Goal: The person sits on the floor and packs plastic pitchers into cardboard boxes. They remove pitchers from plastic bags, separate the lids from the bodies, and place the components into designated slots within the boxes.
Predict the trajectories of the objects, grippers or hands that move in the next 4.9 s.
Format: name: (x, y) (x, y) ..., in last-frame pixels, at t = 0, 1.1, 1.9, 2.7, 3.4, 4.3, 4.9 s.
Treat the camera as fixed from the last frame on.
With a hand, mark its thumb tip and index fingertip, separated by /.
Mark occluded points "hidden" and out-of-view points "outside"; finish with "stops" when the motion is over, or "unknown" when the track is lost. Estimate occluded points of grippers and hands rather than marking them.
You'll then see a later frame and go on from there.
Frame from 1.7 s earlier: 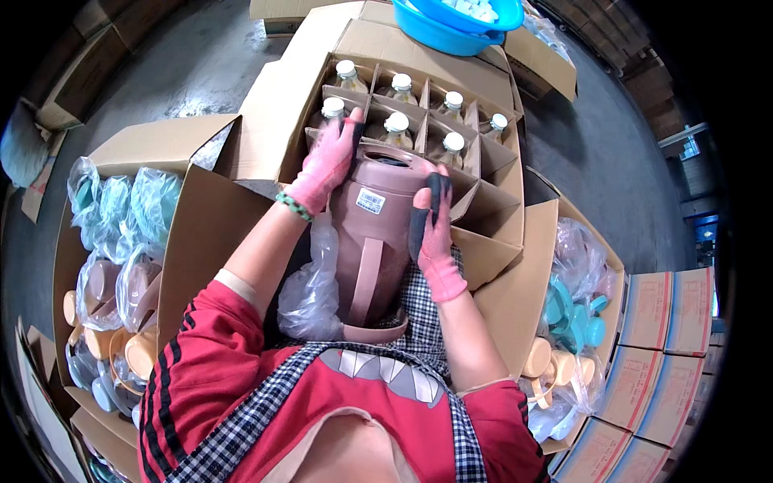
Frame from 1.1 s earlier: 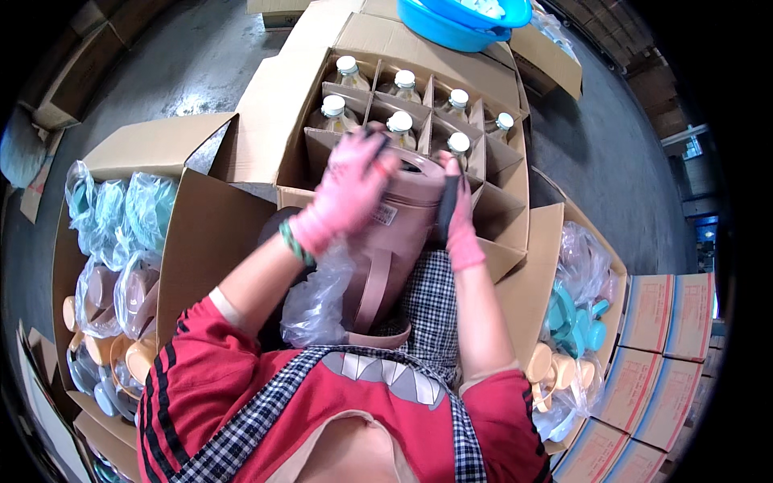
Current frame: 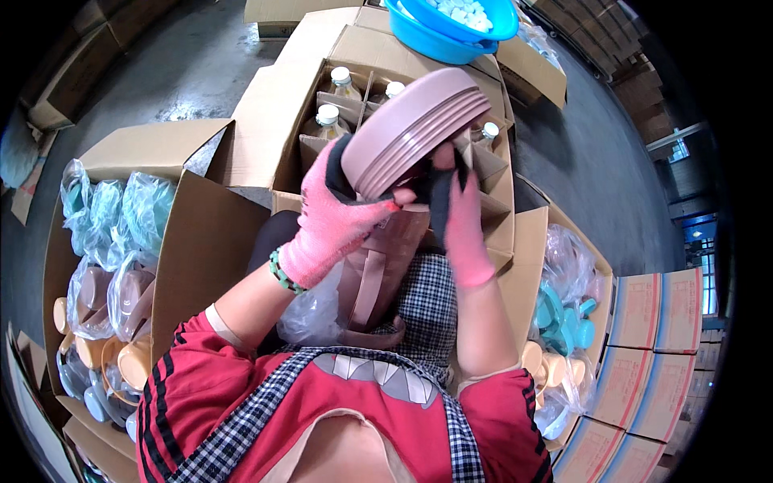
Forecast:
pink pitcher body: (380, 266) (380, 266) (380, 266) (375, 256) (378, 247) (383, 244) (373, 245)
pink round pitcher base lid: (413, 130) (330, 118) (280, 107) (291, 177) (382, 123) (396, 180) (388, 180)
silver glass liner: hidden (446, 172) (418, 68) (391, 186) (389, 199) hidden hidden
left hand: (404, 199)/(369, 140) (294, 127)/(307, 121) (368, 83)/(374, 71) (323, 155)/(338, 148) (333, 124)/(325, 78) (379, 190)/(371, 149) (346, 130)/(366, 139)
right hand: (430, 162)/(448, 141) (437, 165)/(454, 149) (495, 171)/(486, 156) (415, 208)/(415, 175) (471, 106)/(413, 111) (443, 175)/(421, 169) (447, 169)/(429, 162)

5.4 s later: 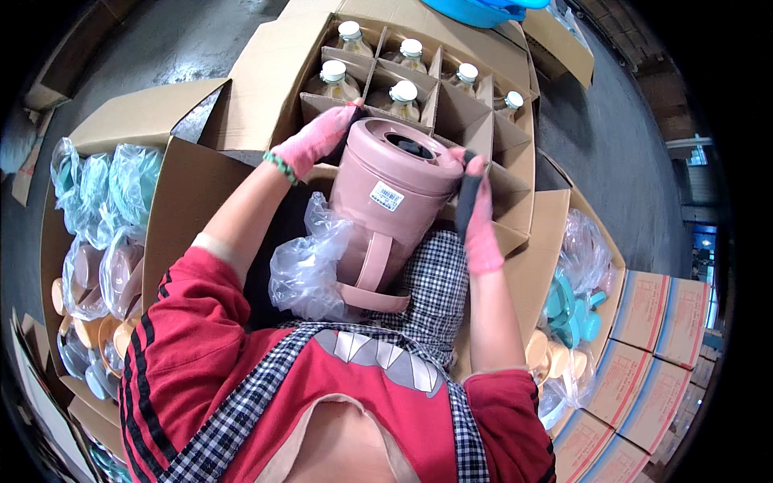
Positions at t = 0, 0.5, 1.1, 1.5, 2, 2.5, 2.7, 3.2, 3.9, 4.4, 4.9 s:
pink pitcher body: (386, 221) (386, 224) (398, 228) (382, 228) (379, 237) (386, 237) (387, 243) (388, 239) (391, 225) (413, 243) (390, 234)
pink round pitcher base lid: (407, 151) (408, 156) (424, 167) (406, 158) (418, 180) (440, 195) (447, 202) (446, 197) (427, 180) (467, 202) (434, 184)
clear plastic bag: (309, 263) (309, 263) (309, 263) (309, 263) (309, 263) (309, 263) (309, 263) (309, 263) (309, 263) (304, 300) (112, 14)
left hand: (359, 101)/(368, 111) (373, 117)/(383, 122) (399, 141)/(389, 125) (383, 139)/(383, 126) (391, 136)/(405, 127) (401, 134)/(412, 162) (405, 140)/(414, 166) (406, 133)/(417, 158) (376, 126)/(399, 149) (285, 253)/(286, 231) unknown
right hand: (477, 149)/(451, 146) (474, 148)/(446, 147) (475, 140)/(457, 139) (464, 151)/(440, 150) (459, 167)/(448, 159) (451, 194)/(459, 186) (459, 210)/(464, 201) (459, 202)/(463, 195) (473, 248)/(463, 249) (401, 305)/(400, 298) (377, 295)/(381, 290)

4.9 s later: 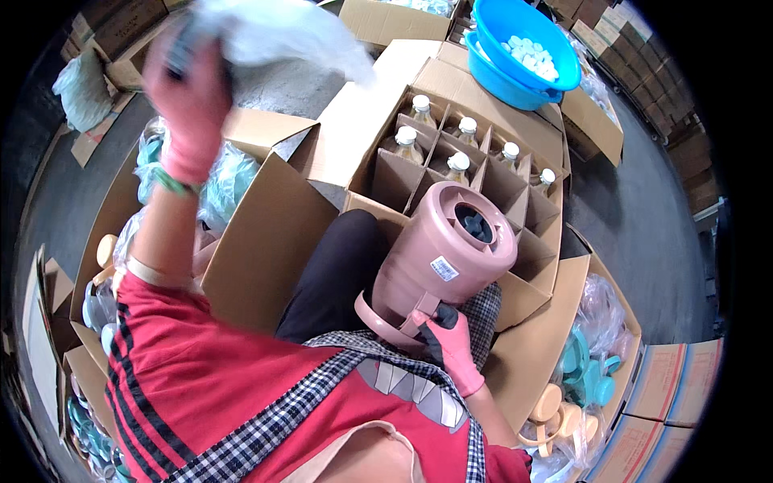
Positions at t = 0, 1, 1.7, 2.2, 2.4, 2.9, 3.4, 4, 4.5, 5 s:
pink pitcher body: (432, 266) (433, 264) (427, 255) (456, 257) (443, 246) (375, 237) (451, 251) (437, 156) (127, 48) (122, 186)
pink round pitcher base lid: (471, 226) hidden (450, 203) hidden hidden hidden hidden hidden hidden hidden
clear plastic bag: (284, 34) (450, 184) (431, 230) (459, 242) (447, 225) (356, 200) (449, 218) (445, 187) (141, 70) (109, 219)
bagged teal pitcher: (151, 145) (151, 145) (151, 145) (151, 145) (151, 145) (151, 145) (151, 145) (159, 158) (157, 162) (153, 165)
left hand: (202, 47)/(204, 29) (414, 117)/(429, 114) (383, 297)/(400, 291) (430, 305)/(443, 301) (436, 290)/(435, 284) (364, 267)/(387, 225) (346, 300)/(351, 287) (146, 187)/(155, 180) (176, 126)/(158, 138) (207, 121)/(192, 120)
right hand: (417, 313)/(419, 312) (489, 297)/(479, 279) (462, 303)/(460, 290) (423, 352)/(440, 322) (431, 339)/(453, 313) (448, 361)/(460, 333) (553, 253)/(578, 230) unknown

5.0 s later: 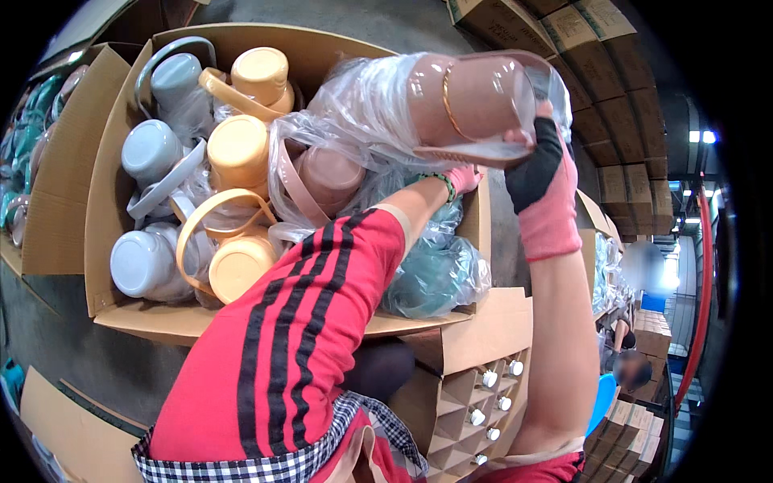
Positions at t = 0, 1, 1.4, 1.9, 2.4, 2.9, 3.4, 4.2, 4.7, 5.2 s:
pink pitcher body: (417, 106) (359, 99) stops
teal pitcher body: (432, 277) (432, 277) (444, 275) (479, 319) outside (452, 480) (429, 450) outside outside outside
clear plastic bag: (441, 274) (441, 274) (449, 271) (491, 305) outside (460, 477) (380, 463) (410, 474) (409, 478) (408, 440)
bagged teal pitcher: (426, 112) (421, 111) (462, 146) stops
left hand: (482, 169)/(479, 143) (465, 166)/(456, 138) (422, 294)/(436, 240) (528, 290)/(517, 286) outside outside (359, 436)/(395, 394) (397, 478)/(419, 464) (395, 480)/(415, 471) (380, 457)/(417, 450)
right hand: (545, 108)/(524, 112) (432, 476)/(428, 474) (398, 466)/(409, 469) (392, 464)/(404, 466) outside/(506, 478) (405, 469)/(430, 447) outside/(454, 458) outside outside outside

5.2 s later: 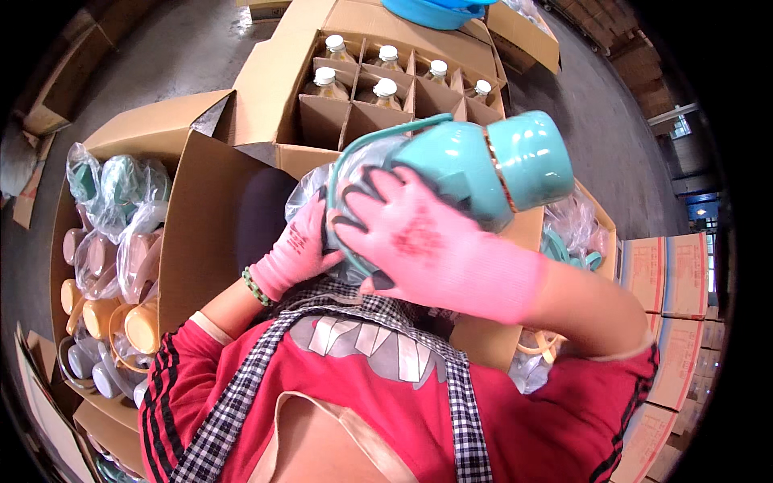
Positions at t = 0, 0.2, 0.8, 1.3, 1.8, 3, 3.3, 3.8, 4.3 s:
teal pitcher body: (441, 181) (410, 190) (369, 108) (342, 198) (337, 187) (340, 187) (355, 182) stops
teal round pitcher base lid: hidden hidden outside (343, 113) (334, 111) (337, 112) (359, 103) (339, 25) (278, 76)
clear plastic bag: (332, 205) (328, 233) (320, 246) (293, 256) stops
left hand: (346, 249)/(338, 198) (296, 255)/(300, 223) (337, 298)/(347, 275) (240, 116)/(261, 126) (299, 88)/(313, 96) (317, 88)/(305, 80) (337, 113)/(319, 76) (343, 72)/(304, 43) (252, 98)/(266, 90)
right hand: (381, 278)/(355, 213) (404, 245)/(370, 174) (367, 222)/(378, 189) (371, 270)/(375, 254) (377, 131)/(380, 104) (403, 98)/(386, 97) (425, 82)/(391, 84) (349, 56)/(360, 37) (376, 87)/(391, 78)

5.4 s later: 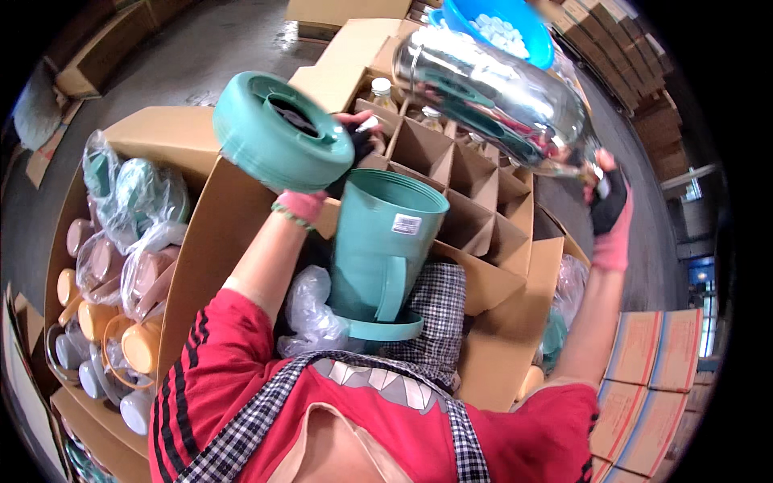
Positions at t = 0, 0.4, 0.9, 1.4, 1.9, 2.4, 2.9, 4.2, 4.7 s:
teal pitcher body: (383, 251) (389, 257) (384, 253) (389, 269) (395, 261) (400, 256) (393, 257) (383, 260) (388, 266)
teal round pitcher base lid: (284, 130) (244, 108) (294, 176) (286, 187) (422, 135) (411, 185) (401, 185) (390, 190) (405, 193)
silver glass liner: (495, 103) (385, 71) (401, 162) (386, 208) (406, 207) hidden hidden hidden hidden
left hand: (327, 123)/(348, 117) (299, 89)/(321, 93) (331, 153)/(351, 149) (355, 174)/(365, 168) (388, 156)/(377, 82) (389, 207)/(379, 163) (376, 146)/(385, 156) (361, 162)/(364, 161) (388, 178)/(382, 182)
right hand: (607, 151)/(593, 158) (463, 174)/(451, 148) (433, 198)/(447, 149) (391, 232)/(390, 205) (491, 125)/(452, 121) (461, 176)/(431, 174) (460, 167)/(427, 171) (447, 175)/(426, 171) (462, 174)/(435, 178)

